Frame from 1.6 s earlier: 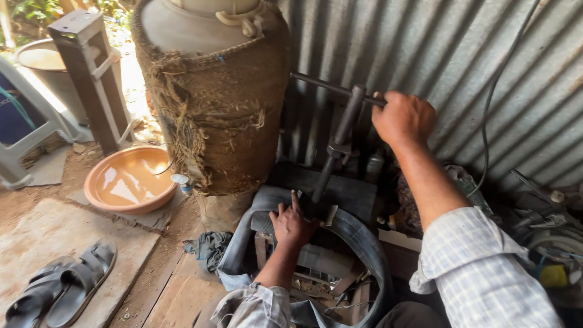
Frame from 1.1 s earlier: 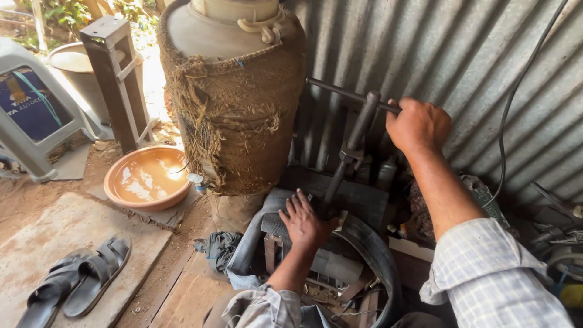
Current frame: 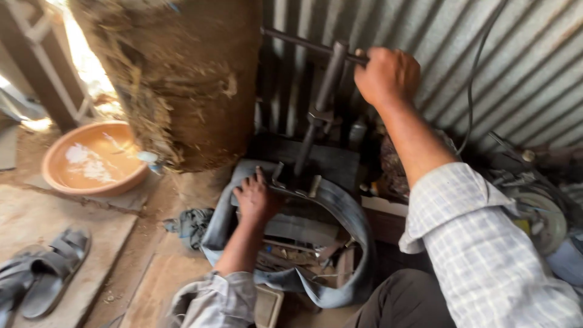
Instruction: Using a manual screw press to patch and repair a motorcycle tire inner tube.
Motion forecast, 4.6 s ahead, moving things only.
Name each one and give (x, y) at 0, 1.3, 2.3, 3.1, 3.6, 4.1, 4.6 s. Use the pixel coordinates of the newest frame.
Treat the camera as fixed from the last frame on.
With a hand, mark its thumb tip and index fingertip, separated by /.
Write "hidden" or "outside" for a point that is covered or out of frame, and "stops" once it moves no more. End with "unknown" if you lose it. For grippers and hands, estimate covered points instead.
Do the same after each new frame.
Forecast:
left hand: (288, 200)/(255, 165) (319, 181)/(272, 158) (317, 184)/(271, 158) (221, 165)/(250, 165) (140, 180)/(244, 151) (262, 196)/(252, 187) (272, 178)/(264, 188)
right hand: (359, 55)/(370, 63) (358, 58)/(366, 69) (360, 52)/(368, 70) (360, 56)/(367, 62) (358, 65)/(369, 67) stops

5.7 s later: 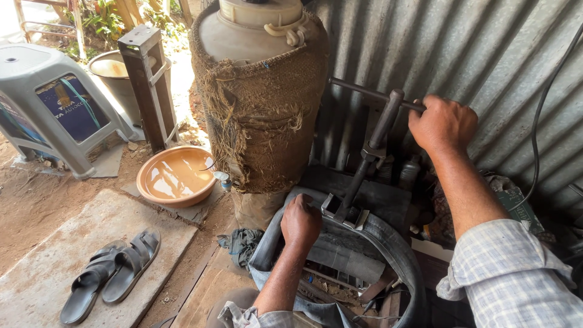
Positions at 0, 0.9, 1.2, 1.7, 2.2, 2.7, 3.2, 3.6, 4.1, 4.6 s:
left hand: (310, 208)/(309, 201) (313, 208)/(312, 203) (314, 208)/(312, 203) (314, 208)/(312, 204) (314, 208)/(313, 205) (315, 208)/(313, 205) (315, 208)/(313, 204) (317, 210)/(314, 205) (341, 227)/(310, 198) (359, 229)/(319, 192)

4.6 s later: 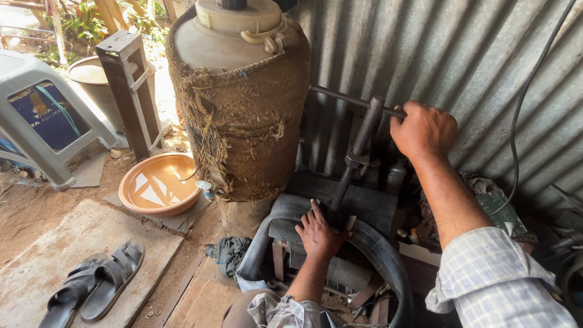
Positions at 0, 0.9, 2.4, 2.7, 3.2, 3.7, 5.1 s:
left hand: (350, 236)/(308, 199) (348, 231)/(308, 202) (349, 230)/(309, 202) (349, 230)/(309, 203) (349, 229)/(309, 203) (350, 229)/(311, 204) (322, 303)/(320, 303)

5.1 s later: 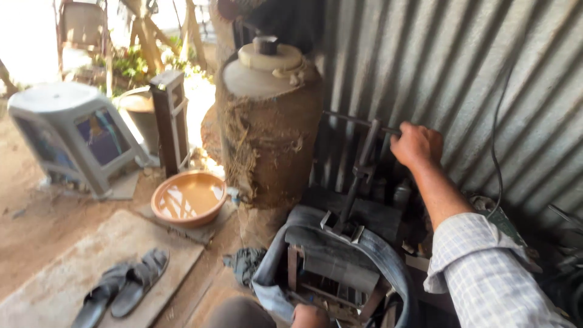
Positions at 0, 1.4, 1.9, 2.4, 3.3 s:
left hand: (335, 317)/(333, 317) outside/(329, 326) (330, 293)/(326, 278) (336, 317)/(329, 300) (333, 318)/(327, 302)
right hand: (396, 136)/(406, 136) (389, 146)/(399, 130) (389, 143)/(397, 131) (393, 143)/(399, 130) (395, 143)/(401, 130)

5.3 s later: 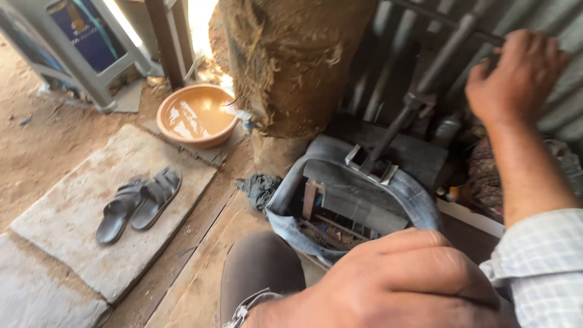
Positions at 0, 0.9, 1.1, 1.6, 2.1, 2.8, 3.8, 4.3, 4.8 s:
right hand: (499, 74)/(507, 63) (496, 62)/(510, 52) (496, 59)/(509, 53) (492, 63)/(507, 57) (491, 63)/(503, 60) (485, 64)/(501, 53) (479, 72)/(493, 70) (484, 73)/(494, 66) (482, 65)/(496, 62)

